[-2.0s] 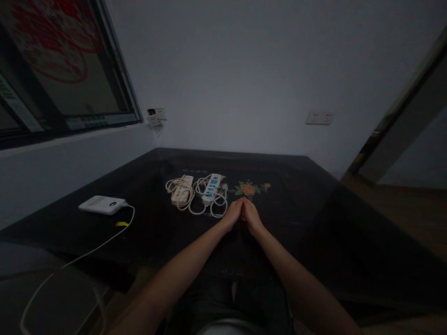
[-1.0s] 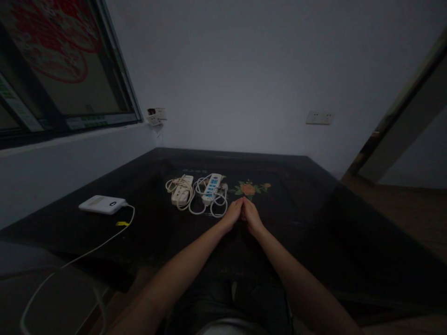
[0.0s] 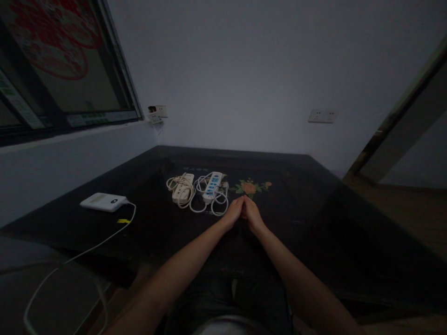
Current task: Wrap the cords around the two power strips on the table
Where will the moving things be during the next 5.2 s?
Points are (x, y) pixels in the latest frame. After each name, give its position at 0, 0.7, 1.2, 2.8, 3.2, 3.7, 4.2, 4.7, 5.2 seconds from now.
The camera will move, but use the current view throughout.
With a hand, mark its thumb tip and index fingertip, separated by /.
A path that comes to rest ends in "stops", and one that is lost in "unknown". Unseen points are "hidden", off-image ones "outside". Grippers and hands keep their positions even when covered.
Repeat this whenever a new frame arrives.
white power strip with blue sockets and cord: (213, 185) (213, 185) (213, 185) (223, 190) (238, 201) (241, 211) (241, 211) (242, 208) (242, 207)
left hand: (243, 198)/(249, 202) (244, 197)/(249, 202) (243, 188)/(244, 197) (223, 196)/(224, 190) (237, 211)/(239, 199) (232, 213)/(232, 203) (232, 203)/(237, 203) (244, 220)/(251, 221) (250, 229)/(254, 230)
right hand: (243, 196)/(240, 202) (243, 195)/(241, 201) (249, 189)/(244, 194) (228, 198)/(227, 189) (247, 208)/(244, 199) (257, 216)/(253, 205) (269, 206)/(267, 202) (264, 217)/(264, 212) (269, 210)/(273, 207)

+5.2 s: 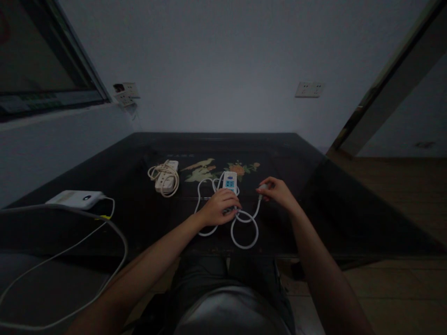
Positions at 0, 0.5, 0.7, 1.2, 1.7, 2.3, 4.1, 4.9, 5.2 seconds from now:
white power strip with blue sockets and cord: (229, 190) (229, 192) (229, 192) (229, 193) (230, 193) (231, 193) (238, 189) stops
left hand: (237, 210)/(241, 210) (245, 229)/(243, 224) (248, 229)/(247, 222) (250, 230)/(244, 223) (248, 226)/(244, 224) (237, 224)/(234, 224) (195, 121)/(194, 114) (189, 103)/(186, 94) (205, 108)/(206, 102)
right hand: (256, 190)/(260, 187) (250, 194)/(253, 195) (250, 198)/(251, 199) (258, 210)/(258, 209) (255, 228)/(258, 236) (265, 221)/(267, 229) (232, 185)/(239, 180) (238, 183)/(241, 181) (247, 171)/(245, 168)

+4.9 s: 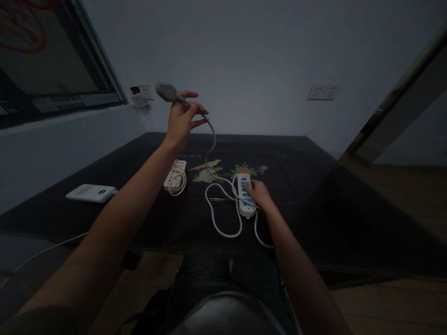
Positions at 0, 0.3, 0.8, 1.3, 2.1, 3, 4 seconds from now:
left hand: (200, 105)/(198, 96) (215, 110)/(216, 105) (265, 162)/(270, 162) (234, 189)/(238, 189) (236, 196)/(237, 193) (242, 202)/(243, 188) (242, 203)/(243, 193)
right hand: (244, 186)/(248, 183) (253, 174)/(252, 171) (265, 149)/(271, 135) (307, 147)/(332, 137) (252, 190)/(248, 185) (258, 179)/(253, 178) (259, 184)/(257, 182)

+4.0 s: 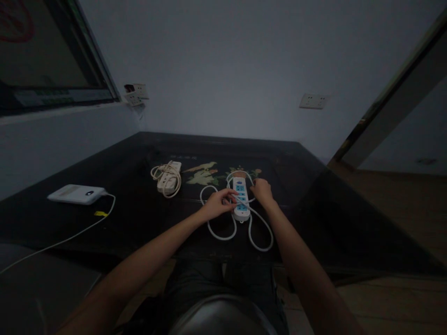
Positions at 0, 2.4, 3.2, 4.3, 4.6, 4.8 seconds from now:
left hand: (237, 206)/(238, 196) (79, 171)/(92, 164) (223, 198)/(225, 190) (232, 217)/(226, 221) (234, 205)/(228, 212) (248, 199)/(242, 204)
right hand: (253, 187)/(252, 185) (251, 198)/(251, 197) (242, 215)/(240, 211) (237, 210)/(242, 205) (259, 230)/(258, 223) (277, 225)/(271, 222)

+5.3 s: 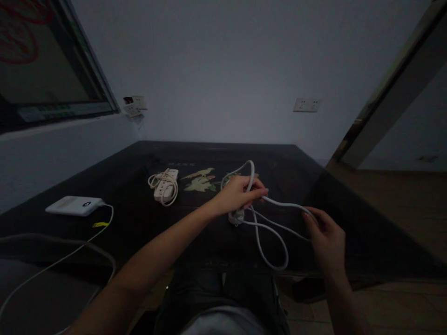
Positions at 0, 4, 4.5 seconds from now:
left hand: (269, 191)/(266, 196) (255, 125)/(258, 138) (267, 147)/(265, 158)

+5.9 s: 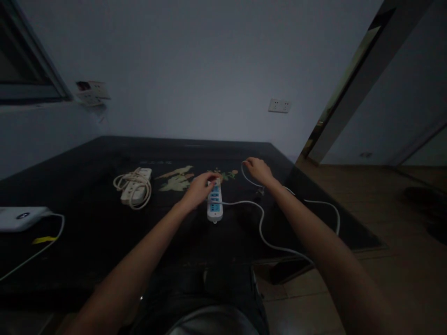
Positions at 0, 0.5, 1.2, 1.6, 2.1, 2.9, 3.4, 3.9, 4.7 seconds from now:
white power strip with blue sockets and cord: (214, 200) (215, 198) (214, 198) (214, 198) (214, 191) (208, 177) (214, 177) stops
left hand: (215, 182)/(220, 178) (204, 191)/(204, 186) (204, 193)/(206, 191) (208, 194)/(207, 196) (212, 195)/(214, 187) (201, 182)/(199, 169) (205, 183)/(208, 173) (210, 184)/(213, 177) (209, 184)/(203, 169)
right hand: (245, 162)/(245, 165) (229, 179)/(229, 180) (213, 193)/(220, 193) (214, 198)/(221, 200) (215, 197)/(217, 193) (211, 196)/(215, 195) (215, 193)/(217, 189) (217, 191)/(219, 186) (215, 192)/(219, 184)

